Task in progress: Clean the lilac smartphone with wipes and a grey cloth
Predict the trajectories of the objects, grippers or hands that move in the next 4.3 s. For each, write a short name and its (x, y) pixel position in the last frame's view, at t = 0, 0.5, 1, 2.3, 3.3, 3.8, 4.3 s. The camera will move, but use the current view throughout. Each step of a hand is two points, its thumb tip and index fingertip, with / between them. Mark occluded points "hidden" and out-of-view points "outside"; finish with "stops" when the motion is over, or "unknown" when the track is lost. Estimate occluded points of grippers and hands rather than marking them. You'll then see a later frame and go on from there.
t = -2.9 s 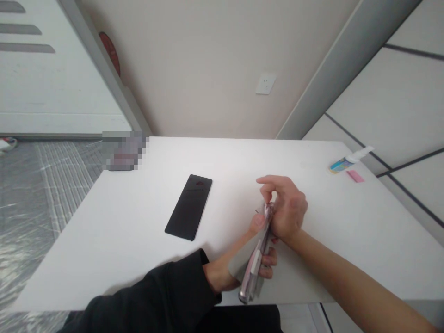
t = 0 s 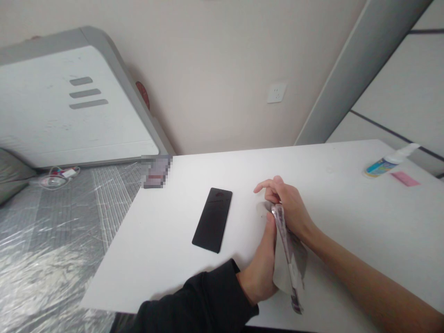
lilac smartphone: (286, 254) (281, 250) (283, 252) (269, 241) (237, 206) (244, 212) (259, 188)
grey cloth: (282, 259) (282, 257) (282, 258) (269, 226) (227, 193) (225, 191) (241, 206)
clear phone case: (289, 256) (285, 252) (286, 252) (332, 214) (326, 214) stops
left hand: (274, 208)/(299, 201) (276, 206)/(299, 207) (267, 208)/(296, 205) (245, 199)/(282, 212) (210, 183)/(233, 175) (200, 183)/(233, 171) (234, 184)/(248, 185)
right hand: (274, 174)/(265, 204) (273, 176)/(277, 200) (275, 176)/(282, 202) (337, 143)/(323, 178) (241, 231)/(246, 196) (238, 244)/(243, 189) (255, 205)/(258, 172)

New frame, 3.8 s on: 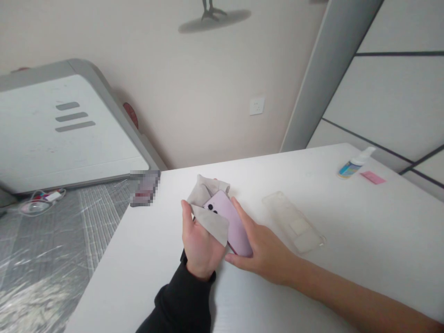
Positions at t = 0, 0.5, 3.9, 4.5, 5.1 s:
lilac smartphone: (230, 224) (243, 199) hidden (253, 218) (263, 197)
grey cloth: (209, 205) (225, 219) (262, 209) (243, 195) (277, 217)
left hand: (185, 199)/(215, 185) (217, 197)/(230, 197) (307, 279)/(273, 200) (275, 246)/(255, 183) (308, 293)/(289, 213)
right hand: (226, 257)/(229, 201) (240, 216)/(241, 183) unknown

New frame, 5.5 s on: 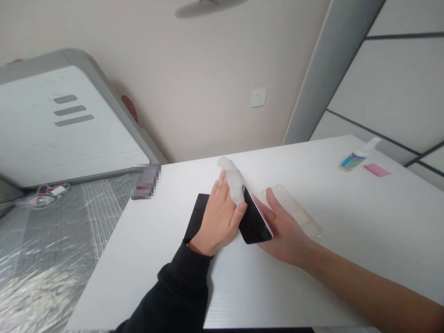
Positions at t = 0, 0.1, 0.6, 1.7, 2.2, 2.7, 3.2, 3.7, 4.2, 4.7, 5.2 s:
lilac smartphone: (248, 211) (252, 211) (253, 207) (248, 217) (249, 190) (243, 193) (245, 206) (242, 212) (242, 217) (255, 191) (247, 212)
grey cloth: (233, 181) (238, 185) (245, 188) (234, 182) (251, 225) (228, 215) (220, 205) (211, 199) (208, 177) (253, 197) (232, 186)
left hand: (249, 209)/(240, 174) (257, 215)/(244, 176) (267, 223)/(257, 190) (238, 195)/(236, 168) (239, 198)/(261, 192) (219, 191)/(235, 188) (213, 192)/(223, 187) (202, 190)/(210, 184) (212, 190)/(215, 180) (267, 230)/(275, 195) (251, 205)/(233, 170)
right hand: (257, 185)/(230, 192) (259, 185)/(232, 192) (268, 178)/(233, 189) (254, 204)/(229, 190) (245, 199)/(236, 175) (239, 199)/(250, 183) (233, 205)/(231, 207) (239, 210)/(231, 210) (243, 203)/(224, 216) (261, 177)/(243, 191) (247, 195)/(212, 205)

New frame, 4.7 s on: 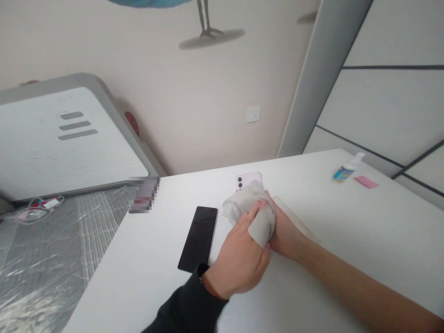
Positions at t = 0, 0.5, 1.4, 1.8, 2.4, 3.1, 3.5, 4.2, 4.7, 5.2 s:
lilac smartphone: (253, 203) (247, 225) (244, 240) (254, 225) (252, 223) (271, 206) (274, 201) (254, 218) stops
grey cloth: (252, 210) (231, 199) (231, 202) (242, 213) (234, 202) (250, 217) (248, 221) (237, 233) (240, 203) (246, 217)
left hand: (266, 243)/(273, 207) (250, 218)/(232, 183) (248, 222)/(242, 188) (252, 233)/(254, 204) (247, 225)/(247, 195) (262, 230)/(270, 210) (254, 232)/(263, 238) (236, 216)/(253, 210) (246, 235)/(254, 202) (236, 209)/(230, 204)
right hand: (259, 190)/(242, 204) (246, 208)/(212, 218) (240, 220)/(222, 214) (247, 210)/(239, 198) (242, 210)/(236, 206) (267, 185)/(265, 182) (270, 182)/(268, 178) (247, 202)/(247, 184) (246, 204)/(242, 193) (252, 199)/(242, 200)

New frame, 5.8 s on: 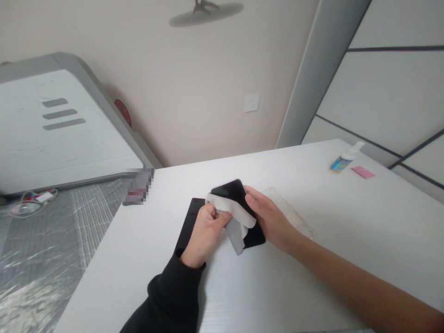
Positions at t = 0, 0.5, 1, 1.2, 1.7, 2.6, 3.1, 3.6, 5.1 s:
lilac smartphone: (239, 214) (219, 198) (246, 194) (250, 199) (250, 208) (244, 203) (248, 213) (243, 226) (253, 214)
grey cloth: (232, 217) (212, 203) (224, 209) (236, 219) (235, 228) (229, 215) (234, 234) hidden hidden
left hand: (238, 209)/(234, 212) (216, 193)/(211, 194) (231, 204)/(229, 208) (243, 214)/(243, 214) (251, 225)/(250, 219) (241, 213)/(239, 201) (250, 243)/(250, 214) unknown
right hand: (242, 194)/(230, 192) (233, 202)/(237, 209) (261, 175)/(262, 184) (255, 178)/(259, 184) (252, 187)/(257, 195) (253, 179)/(253, 193) (249, 184)/(260, 196) (245, 190)/(249, 201) (260, 177)/(254, 183)

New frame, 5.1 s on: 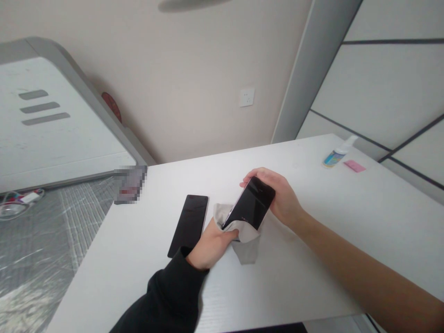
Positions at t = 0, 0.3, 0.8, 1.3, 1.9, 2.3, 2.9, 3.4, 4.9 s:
lilac smartphone: (248, 210) (249, 212) (252, 213) (254, 212) (251, 214) (249, 216) (252, 214) (252, 215) (230, 210)
grey cloth: hidden (238, 237) (241, 239) (244, 238) (239, 230) (243, 240) (247, 238) (248, 238) (204, 208)
right hand: (255, 172)/(249, 179) (251, 176)/(248, 182) (253, 174)/(249, 185) (255, 174)/(251, 185) (248, 181)/(244, 190) (248, 182)/(244, 194) (255, 178)/(256, 187) (254, 177)/(255, 187) (240, 194)/(217, 213)

